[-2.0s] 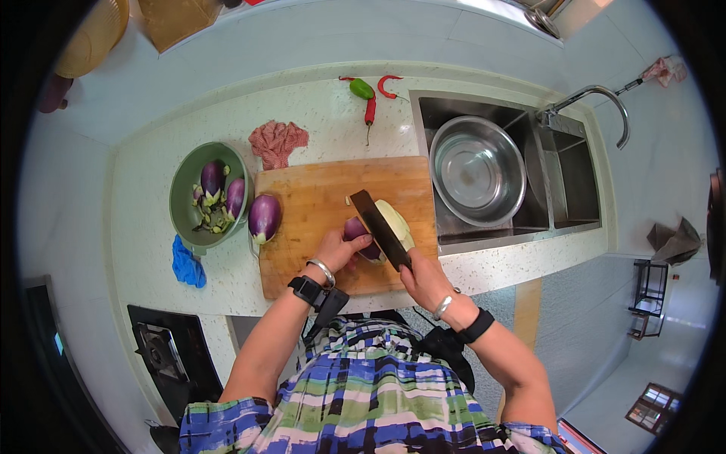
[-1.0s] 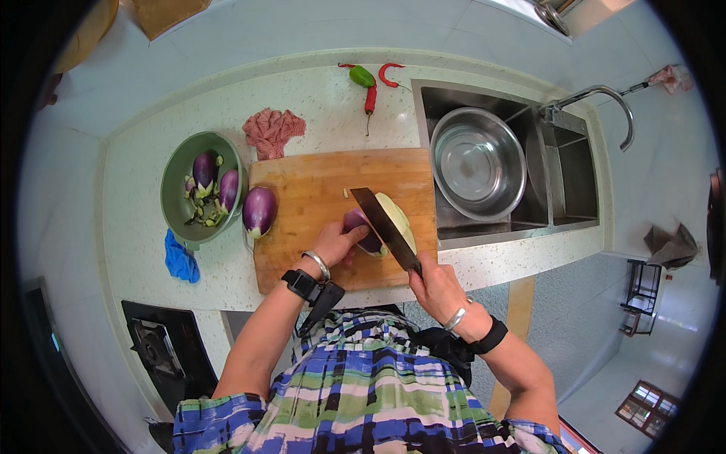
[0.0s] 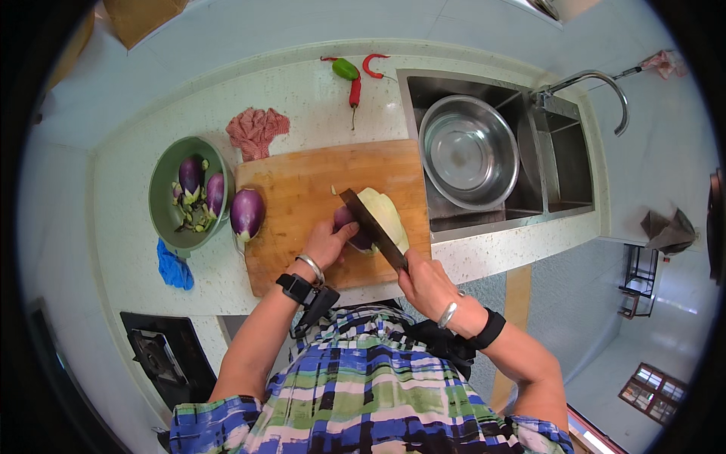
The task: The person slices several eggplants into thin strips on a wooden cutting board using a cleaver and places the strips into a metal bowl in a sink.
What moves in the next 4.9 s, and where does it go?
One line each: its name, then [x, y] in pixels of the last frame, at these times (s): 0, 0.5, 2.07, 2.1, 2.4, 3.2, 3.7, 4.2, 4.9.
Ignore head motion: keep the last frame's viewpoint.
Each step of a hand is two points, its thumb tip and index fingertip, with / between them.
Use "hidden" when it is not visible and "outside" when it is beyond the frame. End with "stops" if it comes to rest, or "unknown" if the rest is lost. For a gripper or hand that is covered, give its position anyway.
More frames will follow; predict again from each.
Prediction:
dark-bladed cleaver: [373, 228] [370, 232] [359, 214] [360, 214] [368, 230] [367, 216] [378, 232] [377, 233] [363, 217]
right hand: [400, 269]/[408, 265] [394, 270]/[403, 265] [387, 258]/[395, 254] [386, 257]/[394, 252] [391, 269]/[400, 264] [390, 257]/[396, 249] [405, 273]/[409, 266] [399, 271]/[406, 267] [386, 260]/[396, 254]

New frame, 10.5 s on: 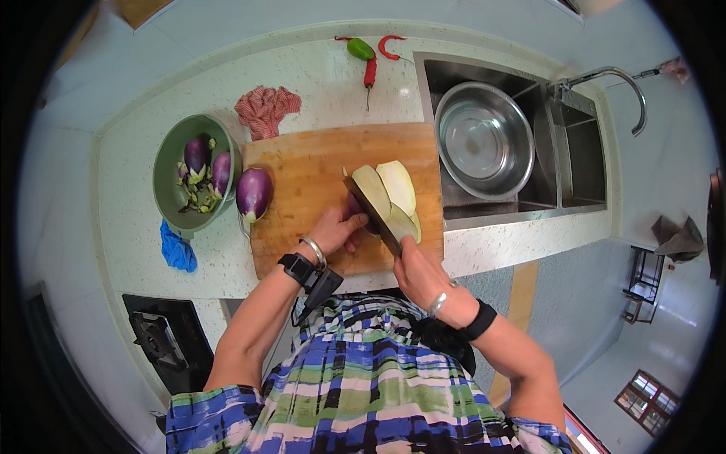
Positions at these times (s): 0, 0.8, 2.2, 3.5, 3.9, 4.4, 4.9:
dark-bladed cleaver: [373, 216] [383, 200] [367, 189] [383, 193] [382, 196] [382, 189] [389, 189]
right hand: [397, 257]/[405, 252] [404, 246]/[411, 238] [394, 231]/[401, 223] [405, 235]/[411, 228] [406, 238]/[412, 230] [405, 227]/[404, 225] [413, 228]/[412, 224]

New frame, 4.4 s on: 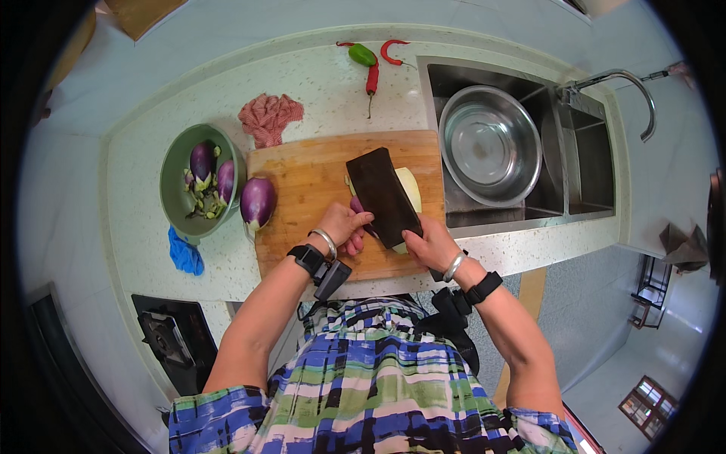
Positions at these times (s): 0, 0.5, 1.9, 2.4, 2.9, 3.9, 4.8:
dark-bladed cleaver: [383, 197] [390, 198] [345, 225] [344, 218] [347, 218] [330, 195] [332, 205]
purple eggplant: [362, 215] [365, 214] [323, 223] [323, 226] [323, 224] [326, 226] [324, 236]
left hand: [371, 215]/[360, 234] [371, 219]/[359, 235] [323, 213]/[324, 228] [325, 220]/[323, 227] [326, 219]/[321, 224] [328, 221]/[321, 222] [326, 234]/[323, 221]
right hand: [405, 236]/[406, 233] [413, 237]/[413, 233] [373, 258]/[378, 247] [373, 256]/[380, 249] [377, 256]/[383, 250] [357, 230]/[361, 225] [358, 238]/[364, 233]

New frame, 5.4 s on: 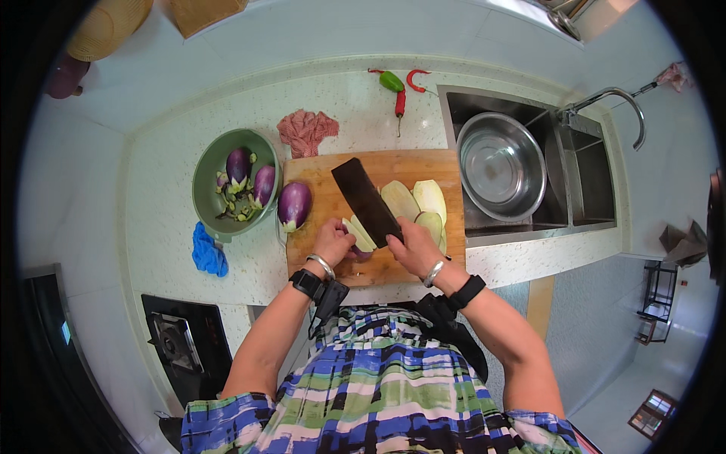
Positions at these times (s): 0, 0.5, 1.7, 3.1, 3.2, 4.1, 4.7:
dark-bladed cleaver: [365, 202] [409, 221] [397, 227] [474, 238] [474, 239] [477, 244] [480, 252]
purple eggplant: [355, 236] [356, 239] [365, 231] [372, 205] [373, 204] [384, 209] [392, 207]
left hand: [354, 237]/[351, 228] [352, 236]/[352, 232] [361, 224]/[351, 230] [369, 202]/[352, 201] [369, 202]/[352, 202] [366, 201]/[368, 170] [376, 212]/[379, 195]
right hand: [389, 238]/[394, 231] [429, 262]/[431, 256] [419, 264]/[423, 255] [487, 280]/[489, 278] [486, 280]/[489, 278] [487, 286]/[490, 283] [489, 293]/[492, 291]

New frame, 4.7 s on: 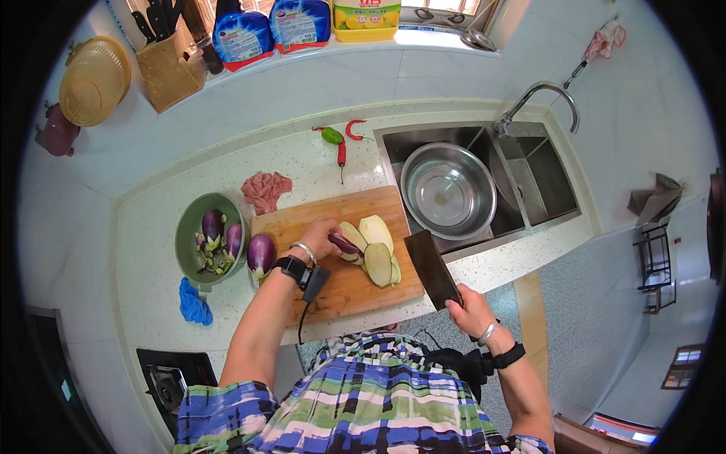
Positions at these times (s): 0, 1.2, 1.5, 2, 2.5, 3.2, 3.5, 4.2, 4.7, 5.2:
dark-bladed cleaver: [432, 269] [432, 273] [428, 276] [433, 278] [445, 283] [440, 280] stops
purple eggplant: [343, 244] [309, 242] stops
pile of pale eggplant slices: [375, 249] [378, 252] [375, 254] [377, 245] [381, 256] [380, 261] [379, 254] [375, 252] [385, 279] [383, 280]
left hand: [336, 253]/[336, 238] [368, 264]/[372, 252] [363, 272]/[357, 264] [372, 236]/[369, 226] [356, 256]/[391, 235] [357, 262]/[384, 245] [357, 261]/[376, 235] [357, 260]/[372, 231] [371, 283]/[398, 268] [367, 288]/[388, 268]
right hand: [448, 304]/[452, 302] [448, 306]/[452, 302] [446, 307]/[449, 304] [450, 309]/[454, 309] [459, 316]/[461, 313] [454, 314]/[457, 311] stops

